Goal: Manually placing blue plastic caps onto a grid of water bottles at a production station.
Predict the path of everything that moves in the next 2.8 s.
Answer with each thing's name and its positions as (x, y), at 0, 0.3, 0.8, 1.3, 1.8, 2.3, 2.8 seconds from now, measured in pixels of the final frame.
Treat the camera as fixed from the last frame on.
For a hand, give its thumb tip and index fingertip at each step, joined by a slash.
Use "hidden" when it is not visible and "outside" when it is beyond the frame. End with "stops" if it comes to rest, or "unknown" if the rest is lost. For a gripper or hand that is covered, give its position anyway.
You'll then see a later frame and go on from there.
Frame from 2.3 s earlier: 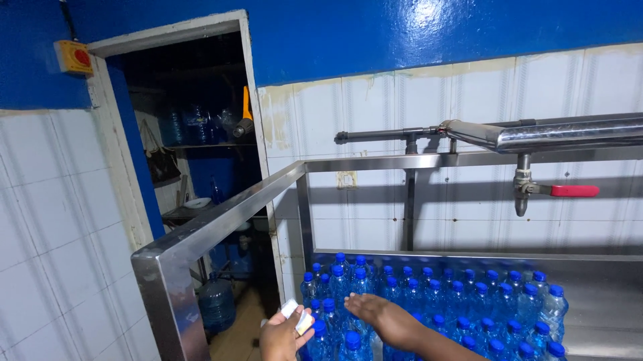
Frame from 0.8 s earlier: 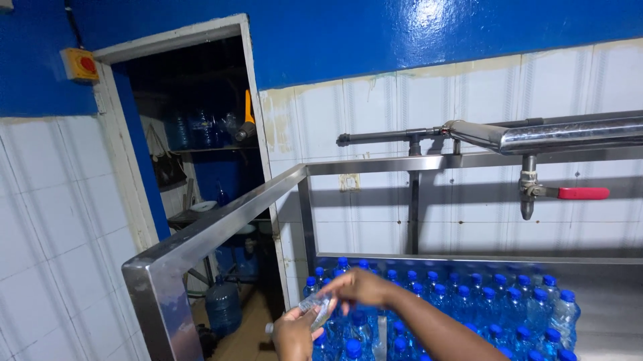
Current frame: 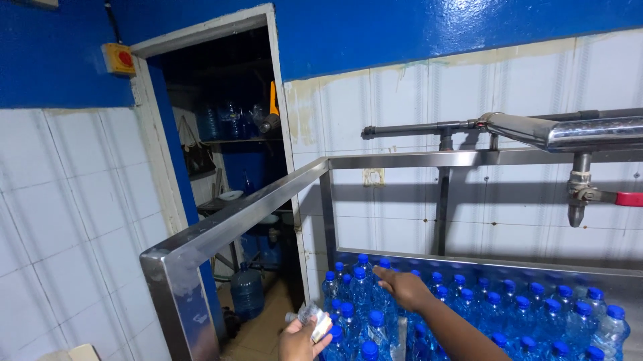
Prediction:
stack of clear plastic cap seals: (315, 322) (318, 315) (318, 313) (311, 324) (300, 328) (308, 312) (310, 322)
clear plastic cap seal: hidden hidden hidden hidden hidden (322, 300) (362, 259)
left hand: (313, 317)/(317, 314) (319, 307)/(318, 304) (324, 305)/(322, 308) (314, 319)/(318, 322) (299, 322)/(301, 326) (311, 306)/(313, 308) (314, 314)/(317, 320)
right hand: (377, 281)/(373, 267) (342, 290)/(341, 285) (326, 296)/(328, 296) (367, 265)/(362, 268) (352, 282)/(349, 265) (317, 299)/(316, 301) (361, 260)/(356, 257)

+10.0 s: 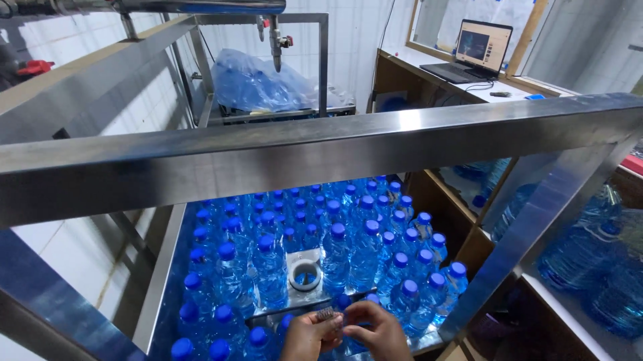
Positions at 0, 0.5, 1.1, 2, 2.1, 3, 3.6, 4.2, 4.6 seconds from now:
stack of clear plastic cap seals: (325, 318) (322, 317) (284, 328) (312, 335) (310, 334) (307, 336) (293, 329) (293, 333) (284, 337)
clear plastic cap seal: hidden hidden hidden hidden hidden hidden hidden (317, 326) (333, 312)
left hand: (343, 316)/(340, 315) (342, 326)/(339, 323) (292, 327)/(299, 322) (323, 336)/(326, 335) (321, 335)/(324, 336) (316, 338)/(320, 339) (302, 325)/(304, 326) (310, 330)/(309, 327) (296, 336)/(299, 335)
right hand: (342, 327)/(346, 313) (347, 331)/(335, 331) (338, 303)/(335, 291) (351, 307)/(347, 290) (353, 302)/(350, 294) (346, 299)/(359, 293) (346, 325)/(334, 295) (326, 323)/(320, 318) (335, 315)/(326, 308)

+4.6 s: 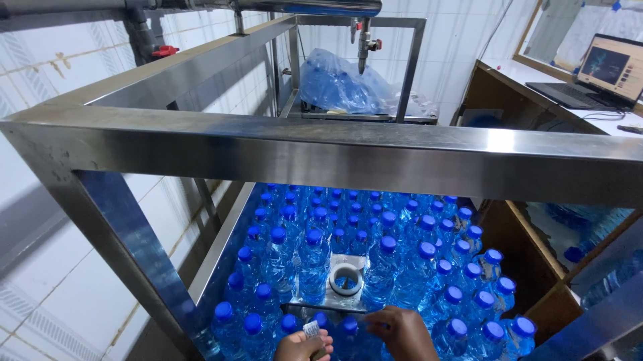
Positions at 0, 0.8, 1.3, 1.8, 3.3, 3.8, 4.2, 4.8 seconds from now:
stack of clear plastic cap seals: (312, 332) (310, 335) (300, 334) (292, 336) (268, 343) (257, 346) stops
left hand: (324, 335)/(327, 335) (326, 331)/(324, 329) (317, 340)/(317, 335) (301, 341)/(306, 336) (284, 341)/(284, 341) (270, 344)/(271, 341) (270, 342)/(271, 341) (272, 338)/(272, 339)
right hand: (368, 328)/(360, 317) (325, 339)/(328, 327) (326, 338)/(311, 336) (321, 314)/(317, 305) (304, 304)/(304, 307) (300, 307)/(295, 312) (291, 327)/(286, 311) (295, 324)/(285, 314)

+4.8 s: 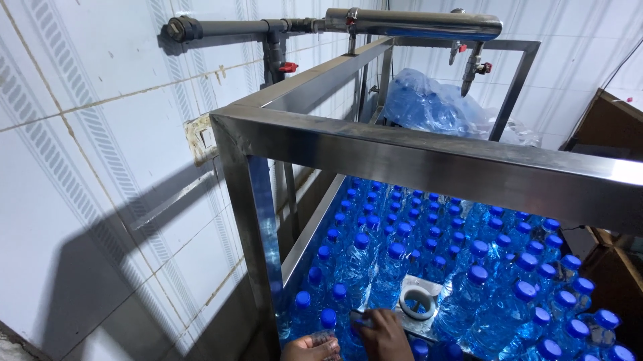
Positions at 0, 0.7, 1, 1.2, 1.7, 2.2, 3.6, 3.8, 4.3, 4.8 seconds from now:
stack of clear plastic cap seals: (323, 342) (332, 341) (336, 342) (333, 345) (329, 343) (326, 340) (315, 342) (312, 346) (309, 333) (320, 338)
clear plastic cap seal: hidden hidden (352, 343) (354, 351) (352, 349) (356, 317) hidden hidden hidden hidden
clear plastic cap seal: hidden hidden hidden hidden hidden hidden (354, 297) (345, 278) hidden hidden
left hand: (338, 341)/(337, 342) (351, 345)/(352, 341) (355, 352)/(351, 348) (351, 351)/(347, 349) (346, 348)/(346, 349) (337, 338)/(337, 342) (326, 328)/(329, 337) (317, 332)/(328, 333) (313, 316)/(320, 317) (330, 319)/(334, 321)
right hand: (356, 335)/(349, 323) (352, 342)/(350, 350) (357, 348)/(357, 341) (357, 349)/(359, 346) (360, 356)/(359, 350) (360, 329)/(349, 322) (355, 298)/(352, 290) (349, 287)/(344, 279) (347, 304)/(341, 278) (338, 324)/(339, 322)

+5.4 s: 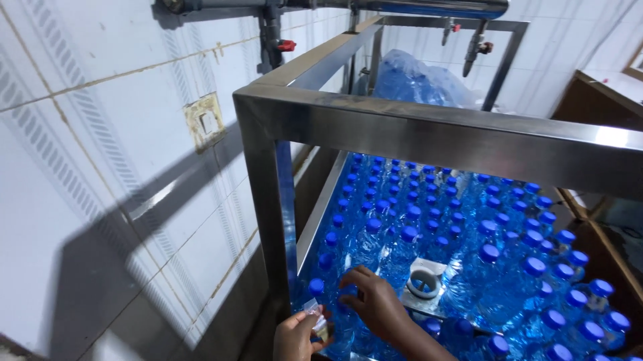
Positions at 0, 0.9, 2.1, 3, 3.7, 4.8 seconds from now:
left hand: (320, 308)/(326, 307) (324, 307)/(326, 309) (318, 309)/(316, 306) (332, 317)/(324, 327) (316, 298)/(313, 290) (284, 280)/(283, 266)
right hand: (340, 299)/(338, 289) (331, 316)/(325, 317) (315, 313)/(316, 310) (328, 258)/(324, 258) (322, 276)/(316, 253) (336, 244)/(329, 235)

